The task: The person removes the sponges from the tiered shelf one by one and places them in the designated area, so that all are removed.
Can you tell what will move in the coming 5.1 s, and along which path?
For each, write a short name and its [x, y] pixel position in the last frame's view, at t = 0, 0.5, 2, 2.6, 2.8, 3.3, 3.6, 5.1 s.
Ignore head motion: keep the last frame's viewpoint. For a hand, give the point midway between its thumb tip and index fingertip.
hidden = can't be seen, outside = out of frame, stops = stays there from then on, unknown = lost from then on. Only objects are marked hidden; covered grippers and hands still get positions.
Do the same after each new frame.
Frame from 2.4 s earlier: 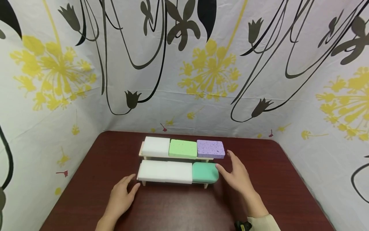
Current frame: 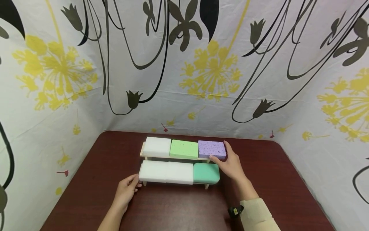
purple speckled sponge: [212, 150] [212, 149] [226, 151] [229, 153] [228, 154] [227, 159] stops
right hand: [221, 149] [221, 149] [234, 152] [238, 155] [237, 156] [235, 159] [234, 160] [231, 148]

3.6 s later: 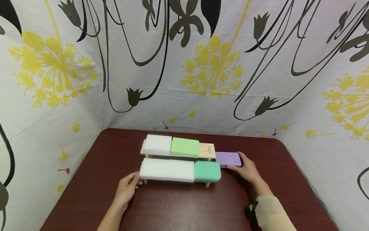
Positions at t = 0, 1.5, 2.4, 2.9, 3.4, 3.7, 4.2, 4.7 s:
right hand: [236, 159] [233, 146] [224, 144] [217, 145] [209, 145] [206, 146] [199, 147] [195, 147]

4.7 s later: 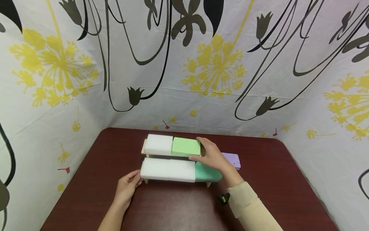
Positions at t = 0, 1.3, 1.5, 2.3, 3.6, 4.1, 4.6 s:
light green sponge: [186, 147] [196, 146] [199, 145] [208, 147] [220, 148] [225, 148] [230, 149]
right hand: [196, 147] [205, 146] [207, 145] [217, 147] [229, 148] [234, 149] [239, 149]

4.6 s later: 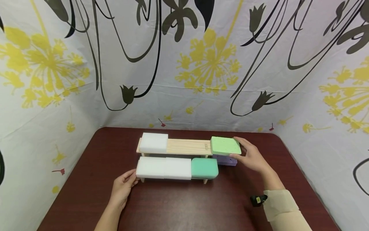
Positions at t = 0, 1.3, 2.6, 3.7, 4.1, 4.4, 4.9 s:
light green sponge: [225, 146] [239, 151] [252, 155] [250, 159] stops
right hand: [234, 146] [248, 151] [260, 154] [258, 152] [254, 147] [248, 146] [236, 143]

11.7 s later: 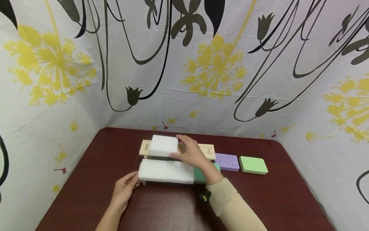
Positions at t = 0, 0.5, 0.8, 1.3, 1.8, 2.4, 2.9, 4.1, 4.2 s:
white sponge: [164, 146] [170, 146] [173, 147] [178, 147] [184, 148] [191, 149] [196, 150] [209, 152] [210, 152]
right hand: [176, 145] [182, 146] [185, 147] [190, 147] [197, 148] [203, 149] [208, 150] [220, 153] [221, 153]

